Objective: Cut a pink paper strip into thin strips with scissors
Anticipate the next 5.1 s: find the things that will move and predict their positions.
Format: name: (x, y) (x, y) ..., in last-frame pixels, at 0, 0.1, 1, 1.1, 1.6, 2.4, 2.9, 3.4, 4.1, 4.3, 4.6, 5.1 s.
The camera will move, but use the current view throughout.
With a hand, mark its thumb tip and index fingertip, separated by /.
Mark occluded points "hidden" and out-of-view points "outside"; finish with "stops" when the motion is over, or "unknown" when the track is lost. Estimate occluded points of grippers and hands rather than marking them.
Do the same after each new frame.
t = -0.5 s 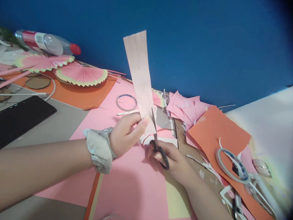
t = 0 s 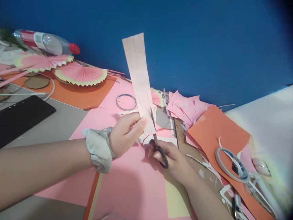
pale pink paper strip: (141, 86) (141, 86) (140, 88) (139, 89) (136, 91) (139, 94) (140, 96) (140, 96) (140, 96) (140, 97) (140, 97) (147, 102)
black-handled scissors: (155, 141) (155, 141) (155, 141) (155, 141) (154, 142) (154, 143) (155, 143) (154, 143) (155, 143) (155, 143) (154, 143) (158, 147)
left hand: (146, 117)/(138, 132) (146, 117)/(138, 132) (145, 116)/(138, 132) (145, 116)/(139, 132) (140, 111)/(138, 126) (144, 113)/(139, 127) (145, 114)/(138, 128) (144, 114)/(139, 128) (144, 114)/(140, 128) (144, 113)/(138, 127) (144, 114)/(137, 127) (152, 120)/(148, 138)

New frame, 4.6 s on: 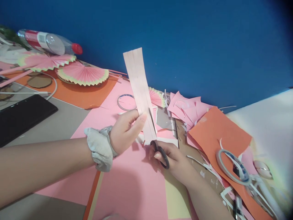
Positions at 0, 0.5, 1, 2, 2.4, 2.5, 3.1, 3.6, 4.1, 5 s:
pale pink paper strip: (142, 97) (149, 101) (145, 103) (145, 103) (145, 104) (145, 104) (148, 109) (152, 112) (152, 112) (154, 120)
black-handled scissors: (156, 143) (159, 147) (160, 148) (161, 149) (161, 149) (160, 149) (161, 146) (163, 148) (164, 148) (165, 151)
left hand: (146, 114)/(139, 127) (154, 120)/(150, 138) (149, 114)/(145, 129) (149, 115)/(143, 130) (150, 114)/(144, 130) (149, 114)/(144, 130) (152, 119)/(147, 134) (155, 122)/(152, 138) (156, 123)/(153, 138) (155, 125)/(153, 137)

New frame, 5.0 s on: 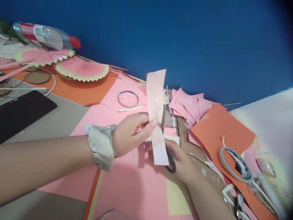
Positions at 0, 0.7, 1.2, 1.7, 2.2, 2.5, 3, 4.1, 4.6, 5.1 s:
black-handled scissors: (167, 149) (167, 148) (166, 147) (165, 146) (166, 147) (167, 150) (167, 150) (166, 150) (167, 150) (156, 116)
left hand: (157, 122)/(154, 135) (157, 121)/(154, 134) (157, 121)/(153, 134) (156, 120)/(151, 134) (158, 120)/(153, 135) (152, 115)/(150, 128) (153, 114)/(149, 128) (152, 114)/(146, 128) (153, 113)/(147, 128) (150, 111)/(145, 125)
right hand: (154, 154)/(156, 158) (156, 155)/(156, 156) (153, 154)/(157, 158) (154, 154)/(159, 158) (157, 156)/(158, 159) (157, 156)/(149, 154) stops

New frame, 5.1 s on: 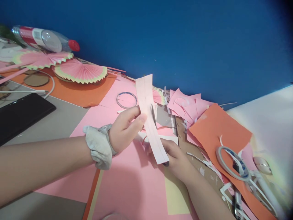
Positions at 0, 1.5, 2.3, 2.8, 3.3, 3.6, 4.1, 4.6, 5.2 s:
pale pink paper strip: (150, 120) (153, 131) (153, 132) (153, 132) (152, 134) (153, 137) (153, 137) (153, 138) (153, 142)
black-handled scissors: (154, 116) (162, 146) stops
left hand: (147, 112)/(143, 125) (153, 119)/(148, 131) (153, 118)/(148, 131) (154, 119)/(150, 133) (149, 114)/(145, 130) (151, 116)/(146, 132) (151, 116)/(143, 131) (151, 115)/(143, 131) (153, 119)/(147, 134)
right hand: (155, 154)/(149, 156) (152, 148)/(154, 159) (150, 149)/(153, 158) (153, 151)/(156, 158) (153, 153)/(156, 159) (155, 156)/(157, 159) (154, 156)/(158, 159) (152, 153)/(157, 159) (152, 148)/(154, 158)

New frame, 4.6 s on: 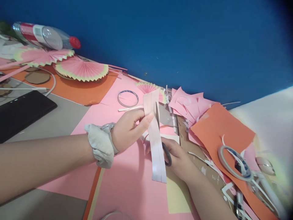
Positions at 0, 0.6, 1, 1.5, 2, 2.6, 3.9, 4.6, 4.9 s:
pale pink paper strip: (155, 136) (155, 140) (155, 140) (157, 142) (157, 143) (158, 149) (157, 149) (159, 152) (161, 154)
black-handled scissors: (163, 144) (163, 144) (163, 144) (164, 144) (164, 144) (164, 144) (164, 144) (164, 143) (159, 118)
left hand: (153, 113)/(145, 129) (156, 116)/(149, 132) (157, 116)/(150, 132) (156, 118)/(148, 133) (156, 118)/(151, 135) (153, 115)/(149, 131) (155, 116)/(149, 133) (155, 117)/(146, 132) (152, 112)/(148, 128)
right hand: (153, 151)/(158, 157) (154, 146)/(156, 156) (154, 146)/(155, 155) (152, 151)/(157, 155) (154, 152)/(154, 156) (155, 152)/(160, 157) (156, 150)/(158, 156) (155, 153)/(158, 156) (155, 151)/(151, 155)

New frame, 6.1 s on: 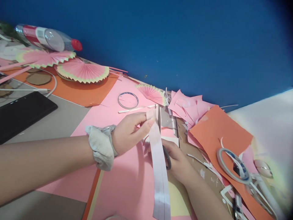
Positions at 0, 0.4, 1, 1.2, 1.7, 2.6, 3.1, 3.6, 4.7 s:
pale pink paper strip: (158, 162) (159, 163) (159, 164) (159, 164) (159, 164) (160, 165) (161, 166) (160, 166) (159, 168)
left hand: (155, 118)/(148, 132) (154, 118)/(147, 132) (155, 119)/(148, 132) (154, 119)/(147, 132) (156, 120)/(148, 134) (157, 121)/(149, 142) (154, 118)/(145, 130) stops
right hand: (154, 155)/(159, 160) (154, 155)/(160, 161) (155, 155)/(151, 155) (157, 156)/(158, 159) (155, 155)/(159, 159) (155, 155)/(158, 158) (154, 153)/(157, 160) (155, 153)/(158, 160) (155, 152)/(159, 158)

